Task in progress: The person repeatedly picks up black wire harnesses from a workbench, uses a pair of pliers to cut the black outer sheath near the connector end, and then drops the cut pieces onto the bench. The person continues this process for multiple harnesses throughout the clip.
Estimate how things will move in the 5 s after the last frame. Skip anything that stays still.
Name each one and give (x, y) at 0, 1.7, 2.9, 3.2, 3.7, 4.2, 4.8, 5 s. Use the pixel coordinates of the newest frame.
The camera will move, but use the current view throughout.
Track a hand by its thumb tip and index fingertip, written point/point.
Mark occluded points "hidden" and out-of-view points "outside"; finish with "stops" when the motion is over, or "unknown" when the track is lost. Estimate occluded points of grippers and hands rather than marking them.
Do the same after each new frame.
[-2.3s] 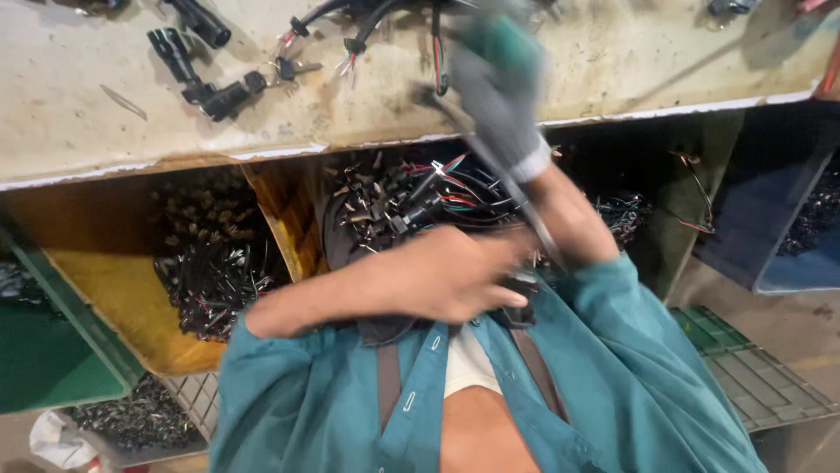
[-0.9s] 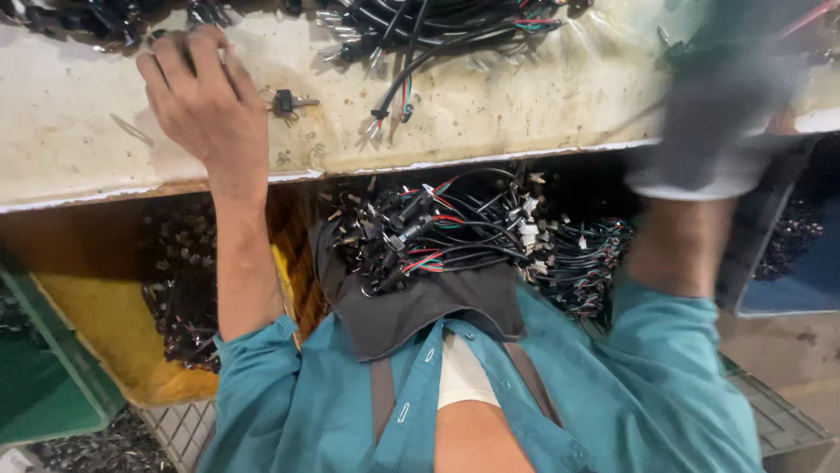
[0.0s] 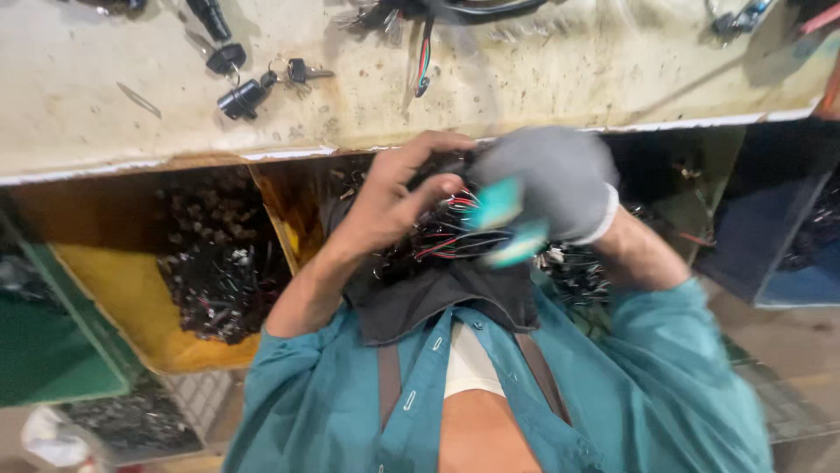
teal-handled pliers: (503, 223) (510, 52) (484, 236) (663, 174) (579, 80) outside (592, 92) (530, 82)
black ignition switch with keys: (245, 96) (245, 93) (440, 182) (437, 191) hidden hidden hidden hidden
black ignition switch with keys: hidden hidden hidden hidden hidden hidden (173, 15) (209, 64)
black wire harness: hidden outside (499, 83) (410, 78) (474, 207) hidden hidden hidden
left hand: (450, 180)/(454, 148) (269, 94)/(219, 67) (461, 184)/(467, 154) (463, 197)/(466, 169) (402, 198)/(444, 145) (130, 28)/outside (199, 22)/outside (240, 63)/(223, 33)
right hand: (497, 159)/(504, 157) (420, 45)/outside (473, 199)/(475, 188) (505, 171)/(509, 158) unknown

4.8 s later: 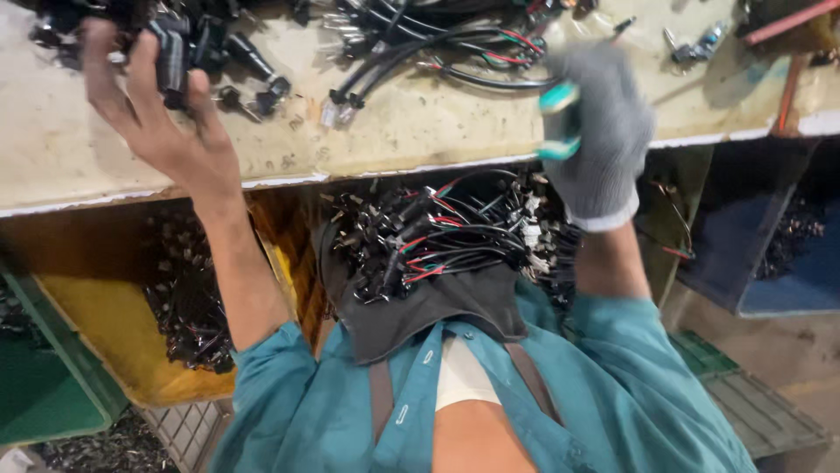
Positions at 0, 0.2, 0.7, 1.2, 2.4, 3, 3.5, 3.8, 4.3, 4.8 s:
teal-handled pliers: (559, 122) (505, 112) (504, 84) (505, 123) (569, 86) (466, 163) (578, 160) (501, 150) (512, 158) (609, 107)
black ignition switch with keys: (171, 59) (204, 102) (223, 102) (367, 170) (438, 158) (362, 135) (407, 183) (426, 191) (429, 192) (433, 204)
black wire harness: (413, 47) (413, 47) (413, 47) (409, 75) (411, 78) (397, 88) (447, 111) (441, 100) (450, 93) (443, 106)
black wire harness: hidden hidden (425, 54) (434, 70) stops
black wire harness with switch: hidden hidden hidden hidden hidden (497, 48) (414, 87) (397, 98) (392, 96) (373, 97)
left hand: (195, 65)/(153, 28) (233, 100)/(217, 74) (255, 104)/(234, 71) (398, 185)/(396, 142) (432, 182)/(436, 122) (364, 145)/(349, 117) (422, 197)/(431, 166) (439, 206)/(438, 162) (444, 206)/(436, 166) (448, 217)/(446, 167)
right hand: (536, 79)/(544, 51) (514, 124)/(511, 72) (505, 60)/(504, 10) (505, 134)/(515, 102) (511, 100)/(518, 85) (477, 165)/(483, 148) (516, 151)/(533, 134) (444, 168)/(456, 153) (471, 173)/(478, 155) (524, 136)/(532, 133)

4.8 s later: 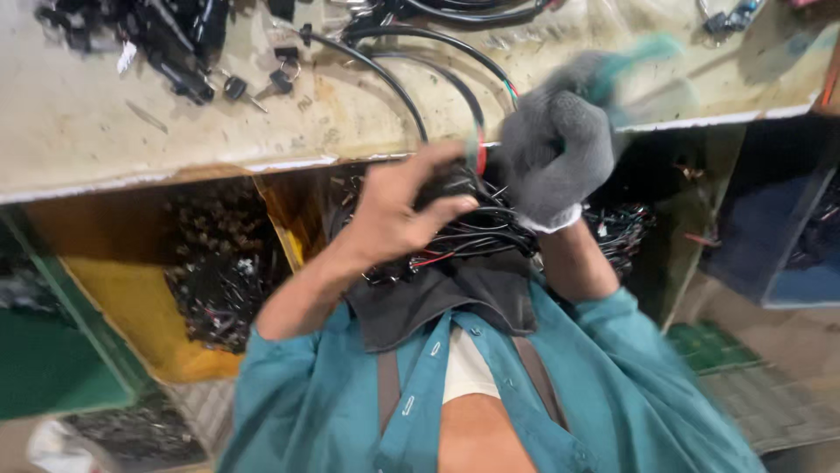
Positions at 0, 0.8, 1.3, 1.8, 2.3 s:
teal-handled pliers: (637, 79) (519, 105) (516, 100) (503, 193) (503, 187)
black ignition switch with keys: hidden hidden (273, 60) (436, 170) (445, 169)
black wire harness: (455, 81) (484, 250) (485, 230) hidden hidden
black wire harness: (440, 37) (416, 55) (423, 51) (406, 77) (423, 76)
left hand: (459, 200)/(458, 147) (421, 301)/(442, 285) (293, 62)/(283, 27) (458, 179)/(458, 144) (463, 183)/(470, 149)
right hand: (541, 114)/(551, 109) (495, 111)/(506, 88) (499, 106)/(518, 81) (470, 164)/(475, 159) (471, 158)/(479, 149)

